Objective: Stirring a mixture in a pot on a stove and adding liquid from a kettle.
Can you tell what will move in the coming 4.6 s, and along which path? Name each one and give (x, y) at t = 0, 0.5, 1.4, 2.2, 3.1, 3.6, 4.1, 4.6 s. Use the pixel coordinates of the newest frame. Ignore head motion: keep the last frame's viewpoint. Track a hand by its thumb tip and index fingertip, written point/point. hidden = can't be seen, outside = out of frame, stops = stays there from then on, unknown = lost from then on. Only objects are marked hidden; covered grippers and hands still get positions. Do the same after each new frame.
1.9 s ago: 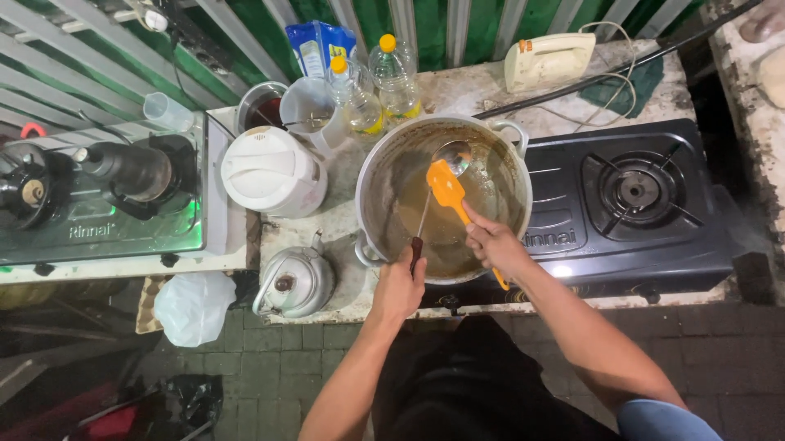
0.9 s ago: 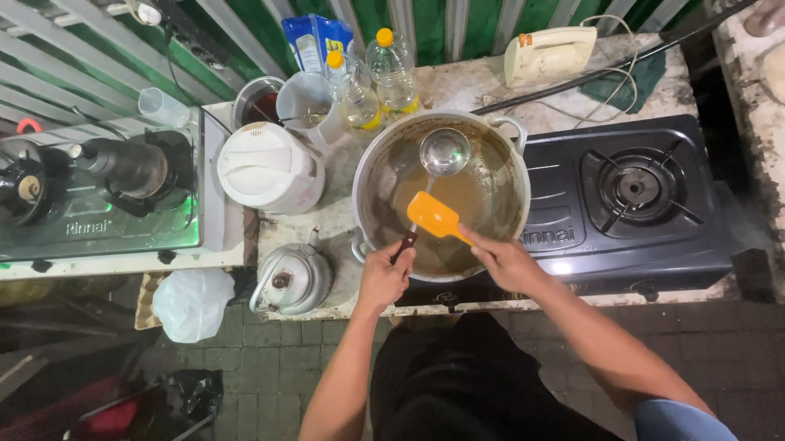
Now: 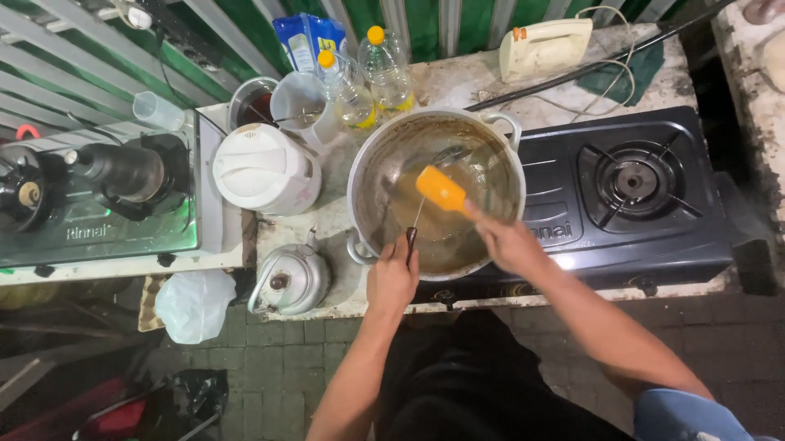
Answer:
metal ladle with dark brown handle: (421, 206) (412, 198) (420, 200) (418, 206) (414, 258) (414, 251) (415, 248) (427, 261)
orange silicone spatula: (461, 203) (458, 215) (463, 203) (451, 235) (453, 245) (459, 229) (468, 222) (468, 191)
left hand: (413, 253)/(405, 239) (414, 252)/(406, 250) (415, 257)/(420, 255) (398, 254)/(417, 266) (416, 309)/(419, 319) (422, 315)/(424, 315) (412, 317)/(415, 319) (403, 324)/(406, 322)
right hand: (481, 236)/(466, 219) (481, 241)/(463, 216) (487, 225)/(461, 208) (484, 253)/(460, 237) (484, 253)/(456, 247) (498, 237)/(471, 232) (503, 228)/(478, 220) (496, 208)/(468, 193)

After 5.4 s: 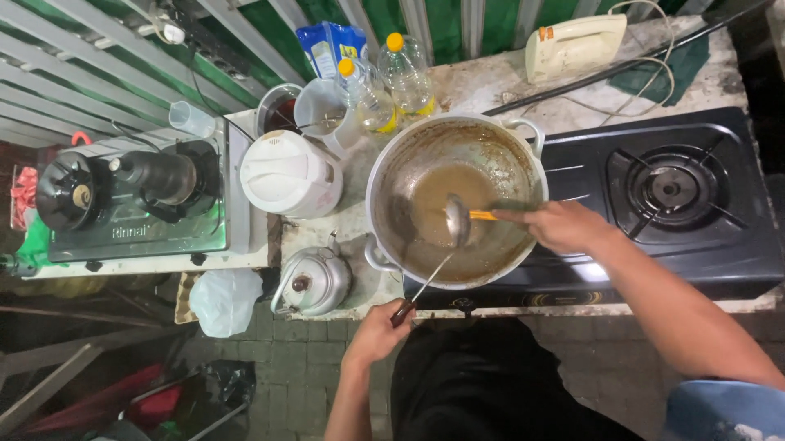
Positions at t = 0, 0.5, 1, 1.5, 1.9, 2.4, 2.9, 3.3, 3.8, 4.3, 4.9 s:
metal ladle with dark brown handle: (439, 266) (368, 220) (410, 190) (388, 189) (380, 184) (373, 178) (375, 180) (382, 185) (389, 198) (384, 202) (375, 194)
orange silicone spatula: (493, 216) (507, 167) (437, 111) (489, 158) (509, 217) (466, 266) (424, 270) (407, 260) (456, 203) (491, 193) (442, 154)
left hand: (411, 315)/(404, 323) (377, 275)/(363, 281) (372, 242)/(374, 232) (372, 244)/(373, 239) (370, 241)/(368, 239) (367, 233)/(366, 233) (365, 235)/(364, 231) (369, 239)/(367, 237) (377, 248)/(369, 250) (380, 257)/(372, 261) (378, 247)/(368, 251)
right hand: (528, 221)/(493, 211) (554, 181)/(503, 163) (448, 100)/(451, 110) (525, 157)/(497, 154) (542, 242)/(518, 225) (479, 291)/(477, 274) (425, 292)/(431, 282) (407, 273)/(415, 264) (466, 231)/(466, 214) (514, 226)/(505, 202) (476, 156)/(460, 161)

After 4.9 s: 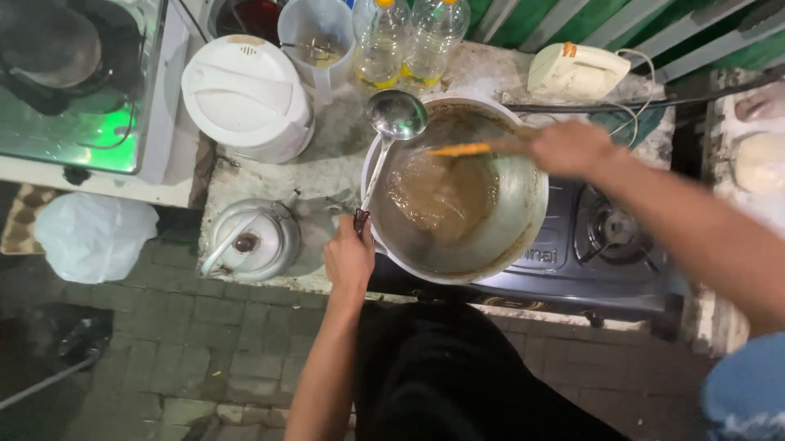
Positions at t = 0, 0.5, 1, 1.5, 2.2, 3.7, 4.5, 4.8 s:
metal ladle with dark brown handle: (379, 163) (396, 161) (389, 174) (392, 166) (396, 162) (388, 164) (386, 170) (394, 171)
orange silicone spatula: (488, 147) (472, 101) (518, 161) (499, 234) (428, 242) (521, 194) (481, 236) (481, 236)
right hand: (529, 162)/(503, 159) (509, 85)/(484, 83) (568, 170)/(526, 158) (530, 268)/(505, 242) (437, 272)/(436, 257) (544, 218)/(536, 210) (429, 310)/(418, 309) (429, 298)/(425, 302)

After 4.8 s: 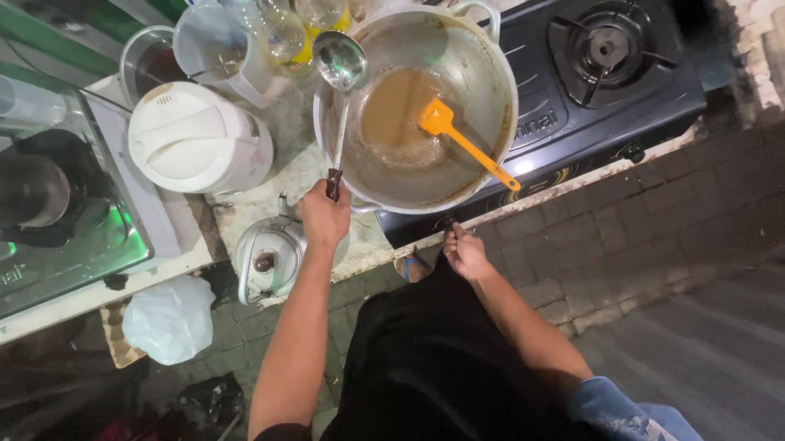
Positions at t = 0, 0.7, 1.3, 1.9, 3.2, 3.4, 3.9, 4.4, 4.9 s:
metal ladle with dark brown handle: (341, 125) (342, 131) (261, 228) (273, 294) (314, 142) (315, 137) (344, 124) (336, 123) (336, 127)
orange silicone spatula: (457, 137) (457, 137) (457, 137) (457, 137) (474, 106) (474, 40) (396, 45) (420, 9) (382, 107)
black stove control knob: (448, 224) (448, 224) (457, 218) (471, 206) (456, 221) stops
left hand: (340, 185)/(337, 199) (347, 188)/(341, 200) (293, 280)/(296, 283) (310, 333)/(310, 331) (365, 193)/(349, 210) (362, 192)/(353, 204) (359, 187)/(339, 191) (359, 183)/(350, 194) (357, 184)/(354, 195)
right hand: (453, 223)/(451, 228) (453, 222)/(449, 232) (465, 215)/(466, 219) (472, 205)/(477, 214) (509, 109)/(506, 86) (517, 49)/(498, 39) (428, 36)/(432, 41) (453, 5)/(440, 5) (398, 89)/(411, 92)

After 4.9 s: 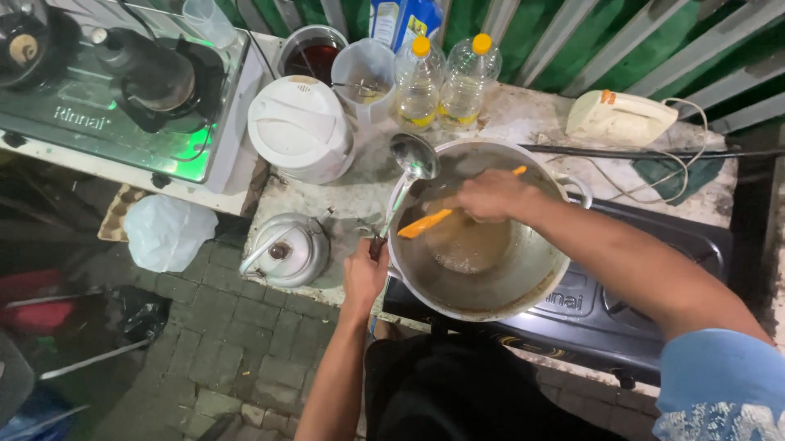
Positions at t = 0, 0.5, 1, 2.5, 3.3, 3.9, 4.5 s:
orange silicone spatula: (444, 213) (500, 161) (435, 224) (491, 189) (485, 237) (444, 237) (469, 198)
right hand: (464, 210)/(472, 218) (526, 166)/(515, 160) (457, 215)/(446, 221) (508, 217)/(502, 201) (510, 256)/(518, 268) (470, 251)/(474, 261) (491, 219)/(493, 225)

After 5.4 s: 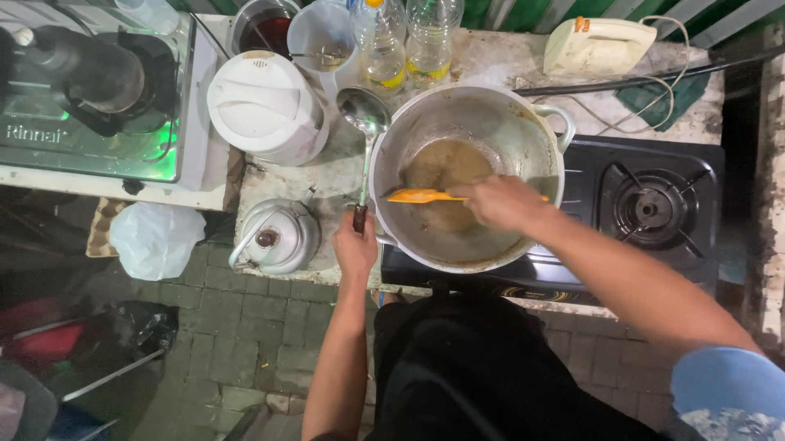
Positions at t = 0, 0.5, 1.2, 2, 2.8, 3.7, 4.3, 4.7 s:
metal ladle with dark brown handle: (367, 162) (365, 160) (370, 161) (373, 163) (376, 164) stops
orange silicone spatula: (442, 196) (491, 242) (505, 238) (564, 143) (569, 205) (466, 247) (473, 210) (469, 204)
right hand: (468, 202)/(458, 205) (518, 235)/(516, 241) (536, 223)/(523, 236) (601, 142)/(582, 144) (606, 219)/(606, 233) (482, 280)/(479, 268) (489, 236)/(484, 224) (483, 225)/(480, 214)

